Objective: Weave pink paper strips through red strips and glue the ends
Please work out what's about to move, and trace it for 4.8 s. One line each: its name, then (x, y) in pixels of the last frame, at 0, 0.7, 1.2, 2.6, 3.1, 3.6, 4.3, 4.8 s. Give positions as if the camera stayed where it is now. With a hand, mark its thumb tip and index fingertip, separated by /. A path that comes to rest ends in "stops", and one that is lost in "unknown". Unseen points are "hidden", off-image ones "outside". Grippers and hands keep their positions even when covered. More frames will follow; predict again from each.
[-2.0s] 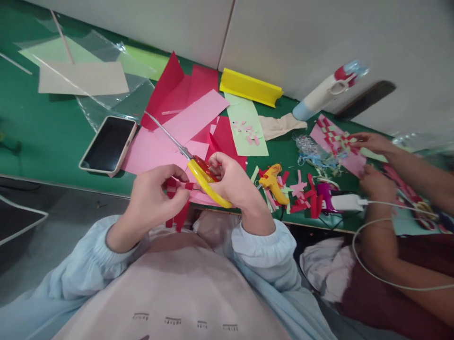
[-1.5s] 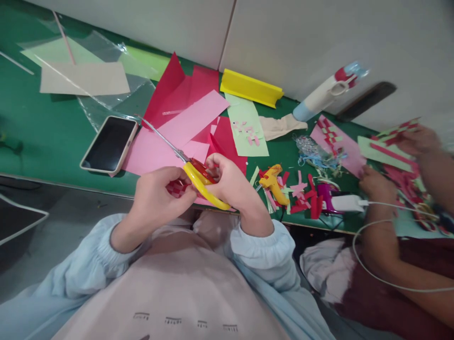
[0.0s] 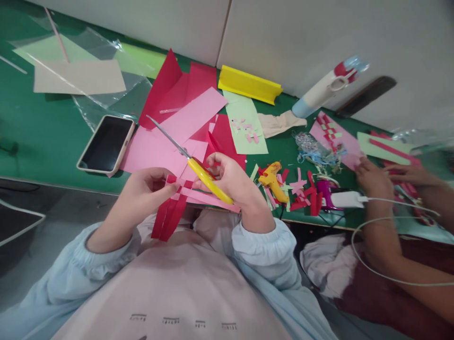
woven red and pink paper strips: (179, 193) (182, 191) (181, 191) (180, 177) (180, 177) (182, 177) stops
right hand: (193, 185)/(210, 168) (193, 181)/(206, 166) (191, 183)/(203, 168) (189, 190)/(204, 174) (187, 192)/(203, 177) (190, 191)/(206, 177) (189, 186)/(204, 174) (191, 185)/(207, 174)

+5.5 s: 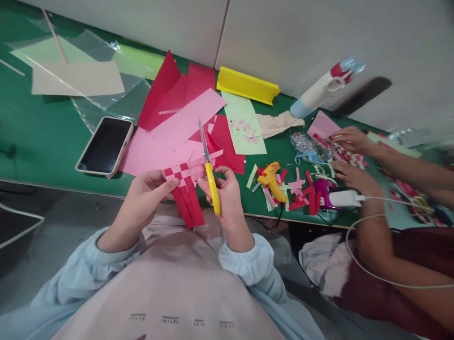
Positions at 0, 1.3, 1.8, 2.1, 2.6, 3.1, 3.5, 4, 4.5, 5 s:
scissors with yellow and red handles: (208, 161) (208, 208) (206, 207) (205, 208) (210, 214) (223, 219) (222, 214) (217, 212) (211, 214) (211, 213)
woven red and pink paper strips: (184, 177) (175, 175) (174, 179) (174, 179) (179, 187) (178, 201) (176, 199) (176, 179) stops
left hand: (182, 179)/(179, 182) (174, 172)/(170, 179) (178, 175)/(172, 184) (178, 177)/(173, 185) (177, 189)/(177, 185) (168, 209)/(175, 201) (169, 198)/(170, 193) (179, 174)/(169, 178) (182, 176)/(173, 181) (184, 177)/(175, 183)
right hand: (197, 179)/(216, 173) (205, 224)/(208, 206) (203, 224)/(206, 208) (202, 226)/(208, 207) (209, 231)/(216, 203) (220, 223)/(225, 211) (219, 224)/(226, 204) (212, 230)/(214, 208) (208, 234)/(206, 210) (207, 230)/(206, 210)

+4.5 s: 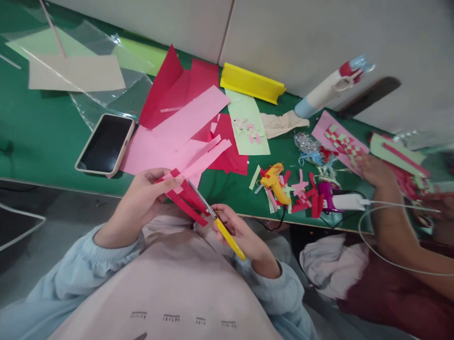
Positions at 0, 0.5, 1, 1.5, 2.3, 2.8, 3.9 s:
scissors with yellow and red handles: (214, 216) (213, 215) (212, 215) (212, 214) (207, 212) stops
right hand: (211, 238)/(209, 212) (210, 233)/(209, 212) (208, 234)/(207, 213) (208, 235)/(209, 209) (202, 230)/(203, 211) (200, 229)/(199, 214) (201, 231)/(200, 216)

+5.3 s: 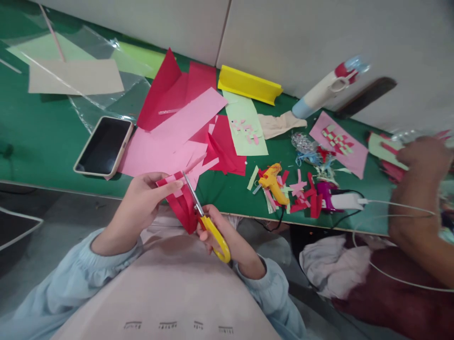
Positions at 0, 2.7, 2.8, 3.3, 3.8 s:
right hand: (201, 214)/(196, 217) (201, 227)/(200, 218) (199, 226)/(201, 218) (194, 229)/(200, 217) (207, 214)/(203, 217)

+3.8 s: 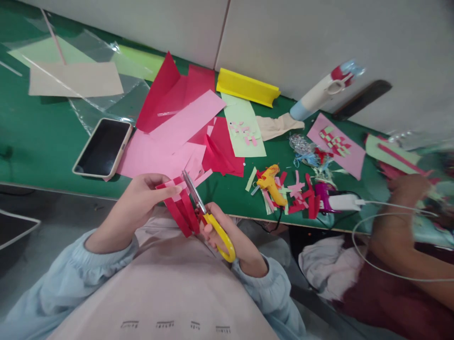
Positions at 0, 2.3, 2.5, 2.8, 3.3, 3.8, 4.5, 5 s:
scissors with yellow and red handles: (204, 212) (223, 175) stops
woven red and pink paper strips: (177, 191) (181, 188) (185, 174) (184, 175) (182, 180) stops
left hand: (185, 188)/(175, 190) (163, 190)/(147, 184) unknown
right hand: (204, 215)/(201, 218) (185, 180)/(192, 191) (193, 166)/(197, 176) (190, 167)/(192, 177) (188, 174)/(191, 184) (185, 176)/(188, 174) (175, 196)/(182, 199) (180, 198)/(188, 203)

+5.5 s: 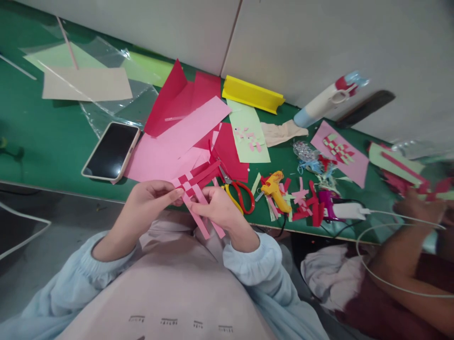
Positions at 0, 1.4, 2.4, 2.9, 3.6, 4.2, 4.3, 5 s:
woven red and pink paper strips: (190, 187) (190, 187) (191, 208) (192, 213) (194, 190) stops
left hand: (185, 191)/(181, 199) (183, 189)/(180, 196) (168, 201)/(177, 205) (171, 209)/(180, 214) (185, 194)/(184, 178) (181, 192)/(184, 184) (181, 191)/(183, 182) (185, 191)/(183, 185)
right hand: (187, 206)/(192, 208) (187, 211)/(192, 211) (206, 246)/(204, 220) (208, 221)/(197, 209) (195, 195)/(196, 189) (193, 195)/(194, 192) (193, 195)/(194, 192) (189, 199)/(193, 196)

